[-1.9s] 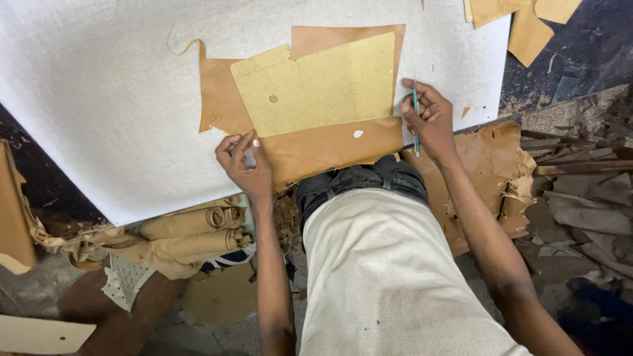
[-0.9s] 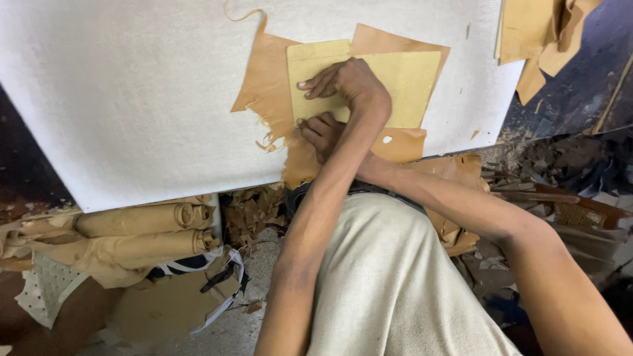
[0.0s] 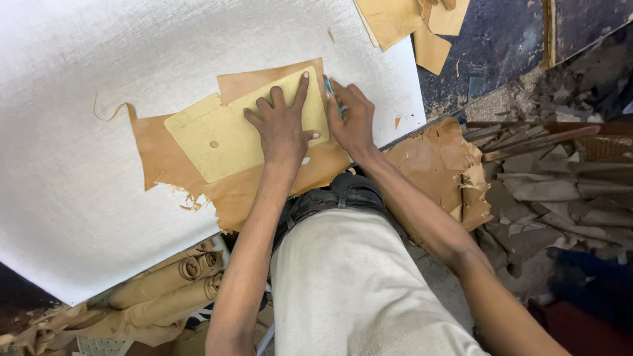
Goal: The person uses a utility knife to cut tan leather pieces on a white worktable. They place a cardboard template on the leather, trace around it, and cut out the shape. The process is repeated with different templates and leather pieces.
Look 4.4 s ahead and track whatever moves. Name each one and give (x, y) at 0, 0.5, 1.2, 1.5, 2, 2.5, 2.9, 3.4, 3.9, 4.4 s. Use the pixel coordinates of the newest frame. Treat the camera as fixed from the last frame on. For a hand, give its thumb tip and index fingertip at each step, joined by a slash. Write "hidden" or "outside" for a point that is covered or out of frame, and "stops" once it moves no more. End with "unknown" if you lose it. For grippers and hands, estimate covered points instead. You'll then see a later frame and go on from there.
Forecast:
teal utility knife: (331, 92) (284, 131) (221, 184) (160, 143) (220, 164) (275, 184) (247, 91) (282, 74) (342, 62) (331, 107)
left hand: (314, 137)/(304, 76) (303, 124)/(319, 63) (245, 142)/(212, 123) (231, 118)/(210, 109) (227, 112)/(207, 101) (216, 125)/(203, 113) (246, 140)/(193, 117) (257, 136)/(209, 111) (260, 137)/(213, 113) (253, 143)/(206, 120)
right hand: (330, 95)/(328, 76) (334, 107)/(333, 89) (230, 193)/(224, 182) (158, 142)/(151, 126) (172, 165)/(164, 144) (268, 174)/(271, 164) (244, 96)/(219, 88) (244, 100)/(223, 91) (307, 82)/(282, 75) (326, 108)/(321, 95)

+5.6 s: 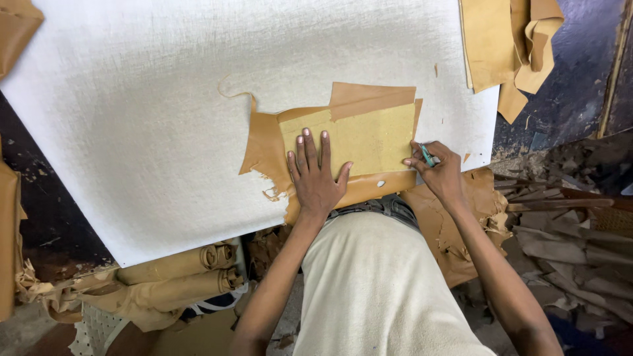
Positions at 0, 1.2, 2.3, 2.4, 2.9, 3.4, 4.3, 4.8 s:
teal utility knife: (426, 155) (361, 115) (407, 134) (408, 137) (429, 137) (478, 144) (491, 167) (506, 153)
large notched yellow cardboard template: (348, 144) (348, 144) (311, 133) (243, 111) outside hidden hidden hidden
ragged tan leather sheet: (356, 188) (356, 188) (356, 188) (356, 188) (356, 188) (361, 206) (427, 220) (427, 220)
tan leather cut panel: hidden hidden (379, 192) (379, 192) (365, 183) (451, 167) (532, 167) (615, 132)
yellowish suede-side leather panel: hidden hidden outside outside outside outside (363, 50) (478, 146)
left hand: (349, 164)/(323, 135) (354, 169)/(329, 140) (236, 145)/(242, 134) (175, 172)/(178, 155) outside (350, 145)/(340, 111) (369, 65)/(365, 63) (469, 186)/(473, 153)
right hand: (405, 159)/(411, 154) (324, 134)/(308, 121) (410, 137)/(409, 135) (392, 140)/(402, 135) (404, 152)/(433, 145) (469, 141)/(471, 143) (482, 157)/(483, 154) (497, 143)/(493, 150)

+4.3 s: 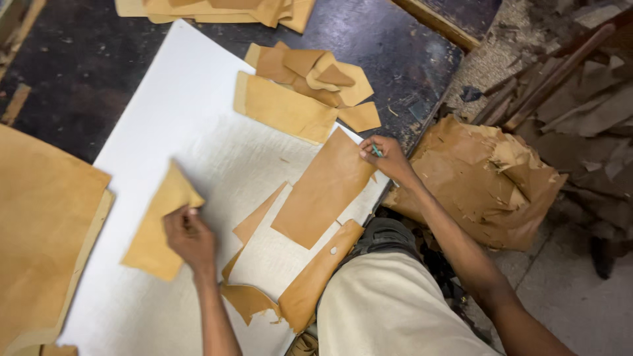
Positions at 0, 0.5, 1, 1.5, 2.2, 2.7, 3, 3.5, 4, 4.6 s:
teal utility knife: (377, 151) (371, 137) (296, 137) outside (319, 208) (274, 205) (275, 215) (263, 203) (265, 195) (351, 95)
ragged tan leather sheet: (312, 282) (312, 282) (295, 269) (297, 266) (279, 267) (201, 330) (209, 321) (200, 312) (214, 300) (236, 286)
tan leather cut panel: (322, 188) (347, 117) (285, 62) outside hidden hidden hidden hidden hidden hidden
yellowish suede-side leather panel: (161, 225) (316, 175) (269, 141) outside hidden hidden hidden hidden hidden hidden
left hand: (192, 209)/(193, 207) (357, 193)/(338, 167) (218, 253)/(198, 255) (198, 282)/(204, 284) (197, 353)/(194, 348) (187, 339)/(175, 336) (229, 303)/(211, 295) (237, 284)/(217, 274) (252, 276)/(225, 270) (312, 211)/(287, 191)
right hand: (362, 153)/(362, 148) (353, 140)/(362, 142) (290, 131)/(277, 127) outside (329, 217)/(322, 208) (264, 216)/(271, 204) (269, 222)/(276, 215) (255, 208)/(263, 200) (263, 196)/(260, 195) (341, 101)/(346, 91)

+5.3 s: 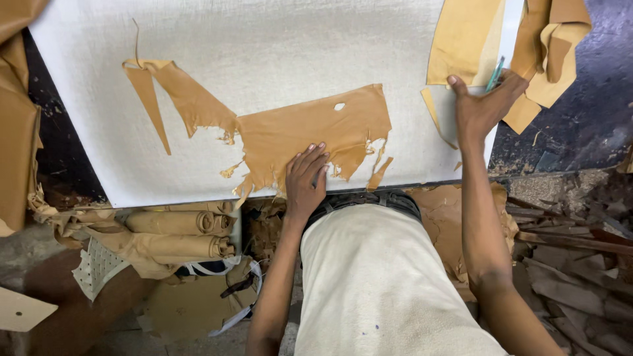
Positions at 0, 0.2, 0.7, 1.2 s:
teal utility knife: (494, 74) (502, 81) (448, 125) (367, 125)
ragged tan leather sheet: (292, 136) (256, 151) stops
small pale cardboard template: (492, 44) (481, 46) (362, 75) (289, 138)
left hand: (326, 168)/(328, 156) (334, 180)/(338, 166) (297, 159)/(299, 144) (256, 164)/(242, 122)
right hand: (450, 81)/(495, 78) (465, 72)/(490, 79) (438, 98)/(441, 100) (344, 119)/(350, 109)

